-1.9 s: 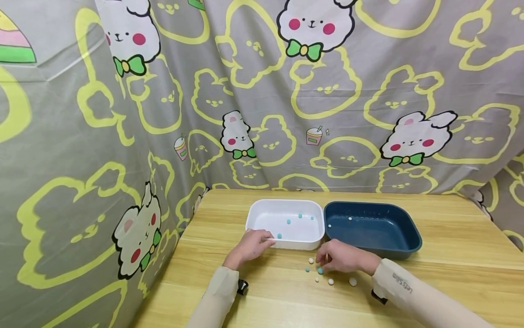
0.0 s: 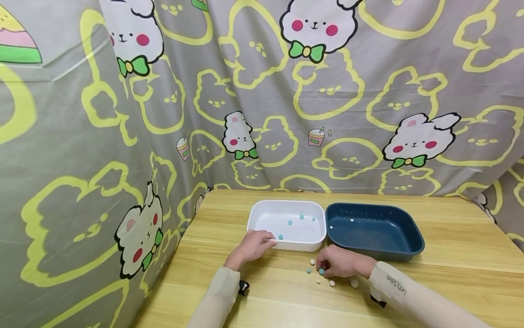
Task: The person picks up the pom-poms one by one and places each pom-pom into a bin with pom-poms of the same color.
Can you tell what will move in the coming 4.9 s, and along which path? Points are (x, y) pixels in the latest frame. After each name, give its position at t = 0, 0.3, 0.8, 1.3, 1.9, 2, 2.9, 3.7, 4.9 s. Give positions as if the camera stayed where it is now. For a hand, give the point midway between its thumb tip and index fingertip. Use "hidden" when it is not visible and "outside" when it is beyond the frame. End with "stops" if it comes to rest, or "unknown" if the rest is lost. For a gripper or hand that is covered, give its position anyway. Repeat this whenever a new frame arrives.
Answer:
light blue pom-pom: (321, 272) (322, 270) (321, 267) (320, 261) (322, 250) (323, 249) (324, 236) (322, 228) (315, 220)
right hand: (322, 276) (323, 276) (322, 274) (321, 267) (322, 255) (323, 255) (325, 240) (323, 231) (317, 223)

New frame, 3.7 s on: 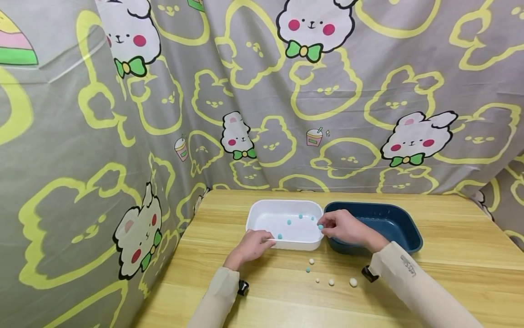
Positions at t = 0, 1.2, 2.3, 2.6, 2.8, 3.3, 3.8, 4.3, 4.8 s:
light blue pom-pom: (320, 227) (314, 219) (310, 217) (309, 216) (308, 215) (307, 216) (305, 221) (295, 234) (295, 234)
right hand: (321, 231) (315, 222) (310, 220) (309, 220) (310, 220) (309, 220) (308, 219) (312, 219) (315, 224)

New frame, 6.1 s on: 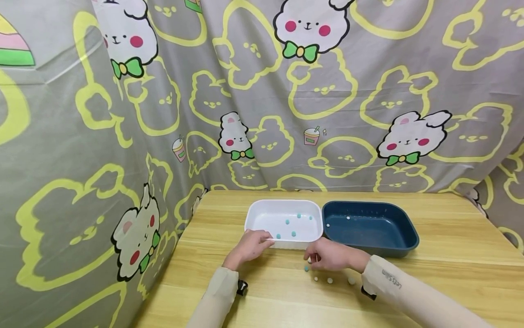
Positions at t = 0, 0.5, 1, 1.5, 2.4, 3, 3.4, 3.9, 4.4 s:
small light blue pom-pom: (306, 269) (306, 269) (306, 269) (306, 268) (307, 267) (308, 264) (310, 258) (315, 248) (318, 239)
right hand: (309, 266) (306, 272) (306, 272) (308, 275) (309, 272) (309, 268) (311, 262) (316, 252) (319, 243)

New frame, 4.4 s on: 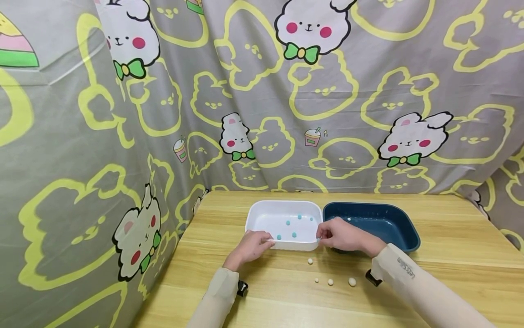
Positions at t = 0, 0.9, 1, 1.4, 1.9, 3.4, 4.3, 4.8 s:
small light blue pom-pom: (318, 240) (317, 230) (316, 229) (312, 224) (309, 221) (304, 218) (294, 232) (294, 232)
right hand: (320, 244) (319, 234) (318, 233) (314, 228) (310, 224) (306, 219) (307, 217) (318, 221)

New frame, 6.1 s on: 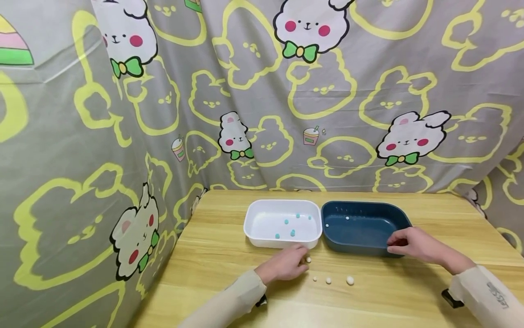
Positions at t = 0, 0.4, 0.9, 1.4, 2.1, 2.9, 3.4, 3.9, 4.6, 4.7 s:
white pom-pom: (309, 260) (308, 259) (309, 261) (309, 262) (309, 261) (317, 245) (322, 229) (330, 220) (332, 214) (333, 214)
left hand: (309, 266) (310, 267) (312, 268) (311, 267) (311, 266) (322, 250) (326, 232) (334, 224) (337, 218) (338, 217)

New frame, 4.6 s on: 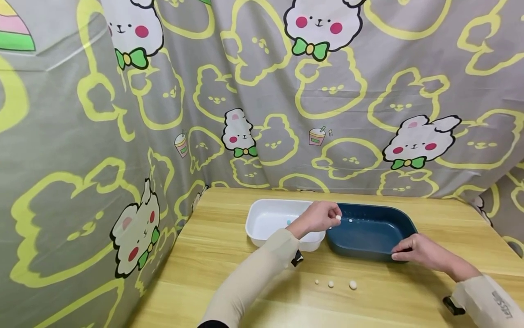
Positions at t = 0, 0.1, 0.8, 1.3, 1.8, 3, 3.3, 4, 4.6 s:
white pom-pom: (338, 217) (339, 217) (343, 213) (344, 212) (342, 215) hidden hidden (332, 233) (332, 233)
left hand: (343, 221) (344, 220) (347, 217) (348, 217) (346, 221) (340, 236) (338, 255) (324, 284) (318, 290)

